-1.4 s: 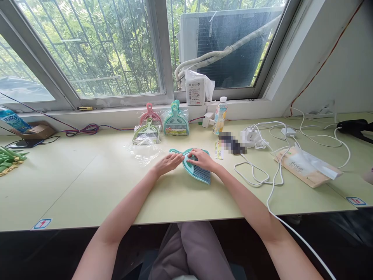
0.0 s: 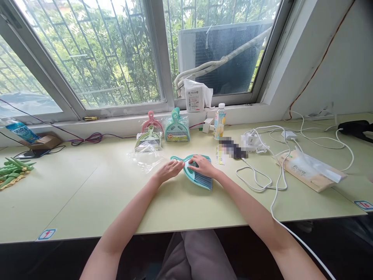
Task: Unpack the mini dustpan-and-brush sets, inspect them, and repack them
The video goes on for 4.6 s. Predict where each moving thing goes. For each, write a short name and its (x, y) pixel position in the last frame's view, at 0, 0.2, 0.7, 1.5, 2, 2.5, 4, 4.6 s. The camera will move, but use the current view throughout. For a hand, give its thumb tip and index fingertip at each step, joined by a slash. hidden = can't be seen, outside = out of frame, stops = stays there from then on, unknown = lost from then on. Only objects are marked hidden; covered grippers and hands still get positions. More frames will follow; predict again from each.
teal dustpan and brush set: (198, 172) (198, 171) (198, 172) (192, 164) (178, 153) (177, 151) (184, 158) (182, 153)
colorful label card: (220, 155) (220, 155) (220, 155) (220, 155) (209, 155) (200, 155) (185, 170) (187, 159)
left hand: (179, 166)/(185, 165) (179, 167)/(185, 166) (178, 168)/(186, 166) (188, 166)/(188, 158) (175, 155)/(172, 150) (174, 155)/(171, 149) (181, 164)/(184, 154) (181, 161)/(179, 153)
right hand: (188, 166)/(189, 165) (188, 167)/(189, 165) (188, 166)/(189, 166) (201, 150)/(199, 151) (200, 157)/(195, 152) (208, 157)/(206, 154) (191, 165)/(192, 161) (199, 151)/(202, 147)

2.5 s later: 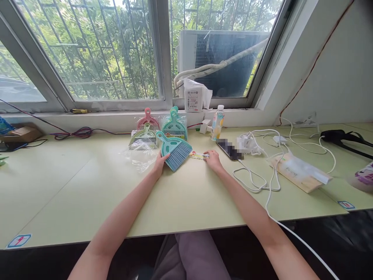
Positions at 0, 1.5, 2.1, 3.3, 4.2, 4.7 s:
teal dustpan and brush set: (175, 151) (183, 158) (181, 153) (186, 152) (184, 157) (183, 158)
colorful label card: (198, 156) (184, 170) (186, 159) (191, 157) (189, 160) (187, 161)
clear plastic bag: (140, 159) (140, 159) (140, 159) (140, 159) (145, 160) (153, 145)
left hand: (172, 154)/(169, 148) (180, 164)/(182, 155) (180, 161)/(177, 153) (160, 150)/(159, 146) (164, 161)/(163, 153) (155, 157)/(163, 148)
right hand: (205, 159)/(204, 155) (189, 166)/(190, 162) (198, 152)/(201, 148) (191, 158)/(192, 157) (190, 161)/(190, 159) (189, 161)/(189, 159)

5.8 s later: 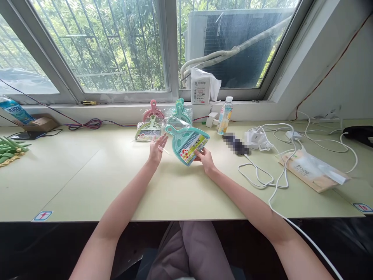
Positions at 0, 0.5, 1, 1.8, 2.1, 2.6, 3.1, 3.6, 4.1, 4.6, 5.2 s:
teal dustpan and brush set: (189, 143) (190, 140) (187, 141) (193, 139) (193, 139) (196, 138) (194, 137) (194, 138) (193, 139) (193, 139) (183, 139)
clear plastic bag: (171, 132) (181, 133) (182, 134) (189, 134) (189, 135) (193, 136) (192, 136) (192, 137) (192, 138) (192, 140) (184, 141)
left hand: (162, 137)/(159, 132) (180, 145)/(182, 141) (182, 146)/(184, 144) (187, 151)/(171, 139) (187, 152)/(172, 140) (193, 156)/(194, 150) (187, 149)/(182, 145) (190, 152)/(187, 146) (190, 153)/(185, 145) (190, 153)/(185, 145) (179, 149)/(176, 142)
right hand: (194, 149)/(195, 149) (195, 148)/(196, 147) (194, 150)/(196, 148) (196, 149)/(199, 147) (196, 149)/(198, 147) (199, 147)/(201, 146) (199, 147)/(200, 145) (199, 146)/(199, 144) (202, 144)/(200, 144) (201, 145)/(199, 145) (211, 142)/(205, 146)

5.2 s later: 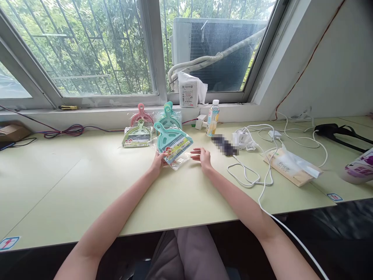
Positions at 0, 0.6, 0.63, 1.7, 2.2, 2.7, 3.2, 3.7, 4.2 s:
teal dustpan and brush set: (173, 144) (173, 145) (173, 146) (181, 149) (177, 146) (176, 145) (166, 128) stops
colorful label card: (177, 150) (175, 152) (175, 153) (182, 156) (178, 154) (177, 154) (167, 136) stops
clear plastic bag: (173, 145) (173, 147) (173, 147) (181, 151) (177, 147) (175, 146) (166, 129) stops
left hand: (169, 154)/(166, 147) (166, 155)/(170, 152) (166, 155)/(170, 152) (173, 154)/(175, 150) (169, 153)/(167, 150) (168, 152)/(165, 150) (156, 148)/(157, 148) (158, 149)/(159, 149) (145, 154)/(144, 147)
right hand: (201, 145)/(194, 149) (190, 148)/(189, 150) (190, 148)/(189, 150) (193, 150)/(195, 142) (185, 156)/(191, 139) (190, 153)/(191, 144) (181, 137)/(182, 131) stops

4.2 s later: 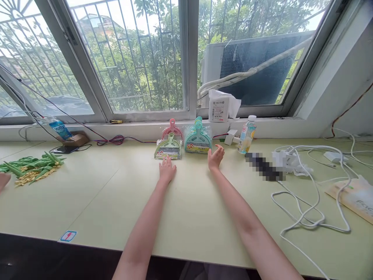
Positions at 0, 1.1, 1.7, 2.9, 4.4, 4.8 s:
light green dustpan: (168, 149) (175, 164) (197, 167) (194, 157) (211, 164) (206, 166)
light green brush with gray bristles: (168, 150) (177, 166) (197, 169) (195, 159) (214, 166) (210, 167)
colorful label card: (168, 155) (179, 174) (196, 188) (228, 163) (269, 181) (269, 181)
clear plastic bag: (168, 149) (176, 165) (196, 171) (195, 161) (214, 166) (207, 168)
left hand: (175, 166)/(173, 158) (169, 173)/(164, 170) (183, 178)/(187, 170) (187, 165)/(185, 154) (182, 159)/(185, 158) (191, 167)/(191, 169)
right hand: (211, 150)/(215, 145) (202, 186)/(198, 176) (213, 178)/(205, 168) (234, 166)/(235, 164) (226, 165)/(228, 160) (222, 166)/(223, 161)

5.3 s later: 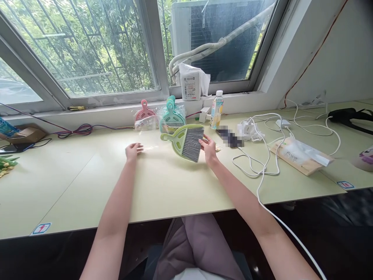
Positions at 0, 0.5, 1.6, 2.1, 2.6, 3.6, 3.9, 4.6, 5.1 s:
light green dustpan: (186, 142) (183, 144) (191, 161) (180, 156) (161, 160) (161, 160) (161, 160) (168, 157) (195, 162)
light green brush with gray bristles: (188, 143) (185, 145) (186, 165) (204, 150) (198, 156) (198, 155) (197, 156) (198, 157) (195, 164)
clear plastic bag: (146, 134) (127, 143) stops
left hand: (141, 144)/(141, 145) (159, 140)/(161, 139) (180, 147)/(182, 154) (170, 145)/(173, 149) (152, 144)/(156, 147) (156, 147)/(157, 148) (157, 147)/(158, 148) (157, 149)/(156, 151) (177, 154)/(178, 152)
right hand: (199, 139)/(201, 133) (197, 142)/(198, 137) (186, 150)/(188, 153) (206, 134)/(203, 144) (201, 144)/(201, 148) (200, 147)/(197, 144) (197, 148)/(198, 147) (194, 150)/(198, 150) (185, 156)/(188, 155)

